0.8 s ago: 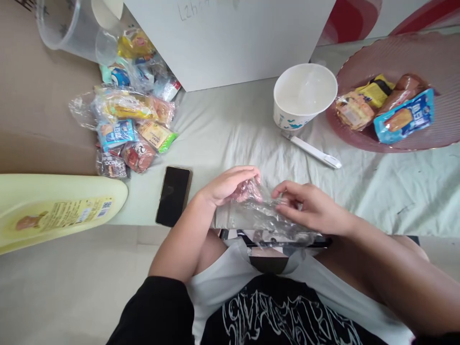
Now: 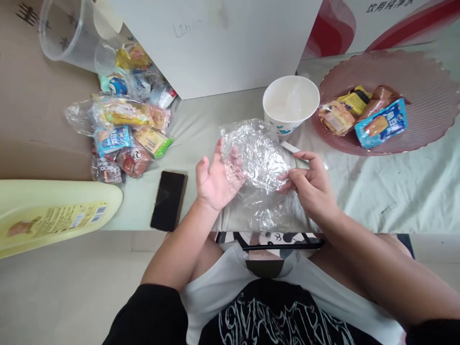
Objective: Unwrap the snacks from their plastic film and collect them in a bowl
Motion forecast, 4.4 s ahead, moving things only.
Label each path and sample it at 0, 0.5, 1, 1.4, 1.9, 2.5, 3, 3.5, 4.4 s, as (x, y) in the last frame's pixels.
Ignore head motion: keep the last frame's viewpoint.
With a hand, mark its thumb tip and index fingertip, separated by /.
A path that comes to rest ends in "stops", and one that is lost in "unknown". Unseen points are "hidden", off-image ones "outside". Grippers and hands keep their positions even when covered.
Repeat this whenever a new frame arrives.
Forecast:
clear plastic film: (257, 172) (264, 186) (259, 180) (255, 184) (261, 193) (257, 193) (268, 190) (268, 192) (258, 173)
left hand: (207, 148)/(234, 144) (258, 183)/(259, 184) (251, 178)/(255, 186) (251, 188)/(247, 185) (243, 175)/(251, 182) (244, 168)/(249, 178) (257, 180)/(258, 173) (240, 173)/(245, 182) (248, 190)/(242, 172)
right hand: (288, 168)/(296, 159) (285, 170)/(293, 155) (281, 174)/(276, 175) (275, 182)/(269, 181) (274, 187)/(280, 177) (268, 187)/(271, 183) (274, 177)/(281, 182) (289, 176)/(281, 185) (276, 191)/(274, 189)

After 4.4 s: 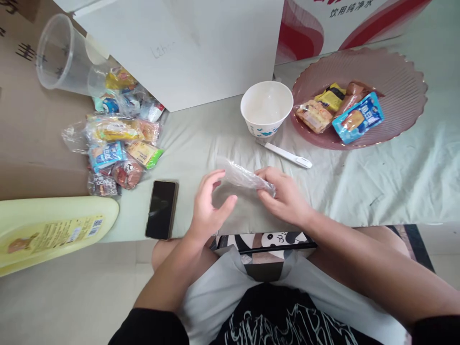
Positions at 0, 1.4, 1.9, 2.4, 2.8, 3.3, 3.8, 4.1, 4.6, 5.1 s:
clear plastic film: (244, 176) (271, 110) stops
yellow snack packet with barcode: (117, 130) (117, 130) (117, 130) (115, 140) (144, 145) (198, 167) (203, 179) (167, 160) (189, 156) (203, 162)
clear plastic film: (78, 135) (78, 135) (78, 135) (91, 142) (86, 148) (175, 159) (179, 186) (132, 169) (164, 167) (188, 175)
wrapped yellow-green snack packet: (121, 79) (121, 79) (121, 79) (121, 79) (121, 79) (121, 79) (121, 79) (121, 79) (114, 86) (142, 127)
left hand: (232, 194)/(225, 177) (260, 111)/(263, 118) (234, 191)/(236, 195) (216, 188)/(220, 189) (148, 163)/(167, 163) (200, 200)/(210, 165) (205, 205)/(199, 151) (167, 174)/(162, 144) (195, 171)/(204, 160) (208, 172)/(222, 164)
right hand: (259, 193)/(256, 191) (287, 159)/(285, 170) (220, 179)/(213, 177) (126, 150)/(107, 129) (132, 150)/(141, 150) (201, 180)/(207, 165) (196, 175)/(190, 169) (140, 197)/(141, 192) (128, 107)/(116, 88) (151, 139)/(135, 117)

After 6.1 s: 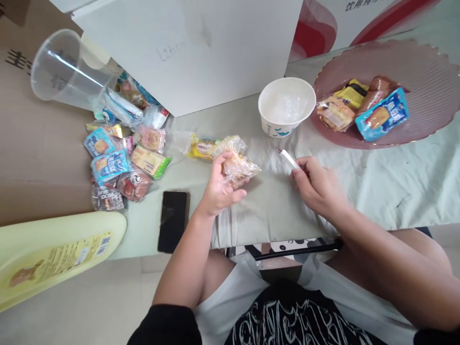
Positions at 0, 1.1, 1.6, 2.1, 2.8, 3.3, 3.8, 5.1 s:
yellow snack packet with barcode: (236, 166) (234, 169) (251, 179) (257, 189) (254, 179) (254, 178) (247, 172) (264, 190)
clear plastic film: (239, 167) (236, 169) (254, 180) (256, 190) (256, 180) (254, 178) (259, 172) (253, 193)
white utility knife: (290, 160) (258, 183) (287, 159) (296, 159) stops
left hand: (245, 190)/(233, 157) (237, 175)/(233, 157) (253, 183)/(239, 168) (240, 176)/(240, 170) (222, 169)/(220, 163) (217, 166)/(218, 169) (205, 166)/(208, 172) (239, 180)/(245, 186)
right hand: (290, 172)/(288, 173) (263, 193)/(259, 196) (295, 164)/(291, 159) (279, 188)/(266, 184) (284, 182)/(283, 178) (288, 174)/(287, 179) (304, 167)/(304, 172) (276, 184)/(269, 174)

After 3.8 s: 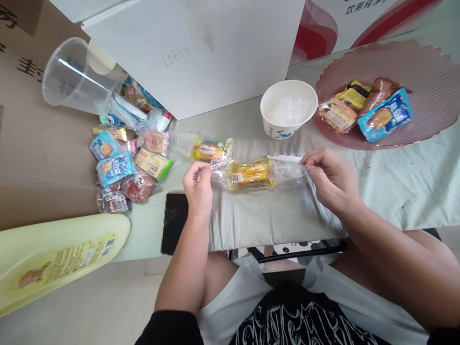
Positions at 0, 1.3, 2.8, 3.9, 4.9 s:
yellow snack packet with barcode: (250, 173) (269, 191) (246, 168) (276, 187) (268, 189)
clear plastic film: (262, 173) (256, 195) (258, 172) (265, 194) (262, 207)
left hand: (208, 168)/(211, 174) (243, 181)/(248, 187) (214, 167)/(212, 173) (235, 178)/(230, 185) (244, 179)/(242, 191)
right hand: (308, 168)/(308, 173) (279, 185)/(272, 175) (291, 175)/(294, 179) (299, 167)/(298, 163) (277, 200)/(267, 195)

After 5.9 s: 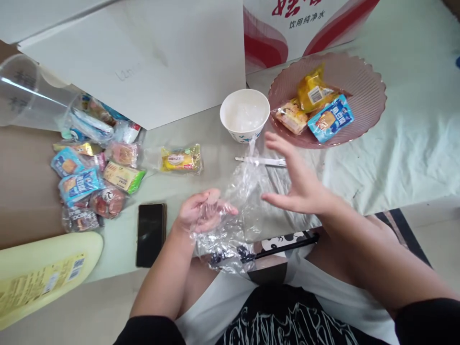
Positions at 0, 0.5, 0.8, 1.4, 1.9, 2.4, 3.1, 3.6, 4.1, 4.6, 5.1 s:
clear plastic film: (231, 216) (217, 206) (241, 191) (238, 181) (239, 185) (232, 189) (230, 182) (219, 177) (228, 203) (208, 237) (219, 190)
left hand: (208, 198)/(205, 209) (175, 178)/(187, 177) (174, 181)/(200, 165) (191, 179)/(190, 161) (201, 184)/(191, 164) (185, 181)/(182, 175) (180, 175)/(173, 172) (156, 177)/(162, 179) (165, 173)/(168, 186) (203, 182)/(206, 195) (197, 201)/(223, 180)
right hand: (264, 195)/(257, 172) (252, 170)/(259, 180) (276, 150)/(274, 160) (270, 153)/(271, 163) (270, 151)/(274, 162) (278, 145)/(284, 157) (275, 156)/(287, 142) (268, 164)/(268, 166) (275, 167)/(281, 161) (234, 228)/(233, 222) (237, 187)/(240, 186)

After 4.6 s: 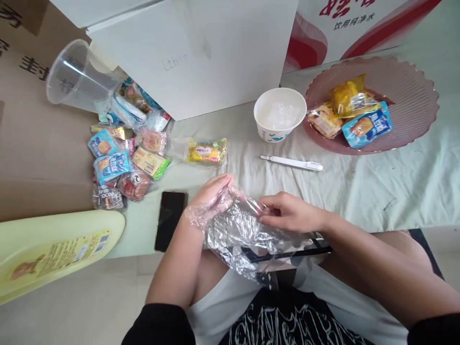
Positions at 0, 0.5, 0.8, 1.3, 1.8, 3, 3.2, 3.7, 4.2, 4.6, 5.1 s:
clear plastic film: (234, 228) (248, 183) (250, 188) (258, 204) (255, 195) (256, 193) (257, 190) (253, 190) (254, 194) (259, 199) (235, 165)
left hand: (233, 173)/(232, 187) (233, 190)/(252, 174) (239, 183)/(243, 174) (231, 186)/(241, 189) (243, 189)/(239, 169) (240, 184)/(238, 186) (242, 184)/(237, 177) (237, 184)/(232, 180) (252, 194)/(255, 175) (258, 201)/(249, 178) (234, 165)/(220, 175)
right hand: (260, 223)/(258, 216) (266, 183)/(266, 182) (273, 185)/(265, 176) (281, 181)/(273, 175) (269, 185)/(272, 160) (271, 185)/(276, 189) (268, 188)/(273, 178) (267, 190)/(274, 191) (261, 198)/(268, 199) (259, 205)/(272, 208) (284, 183)/(286, 183)

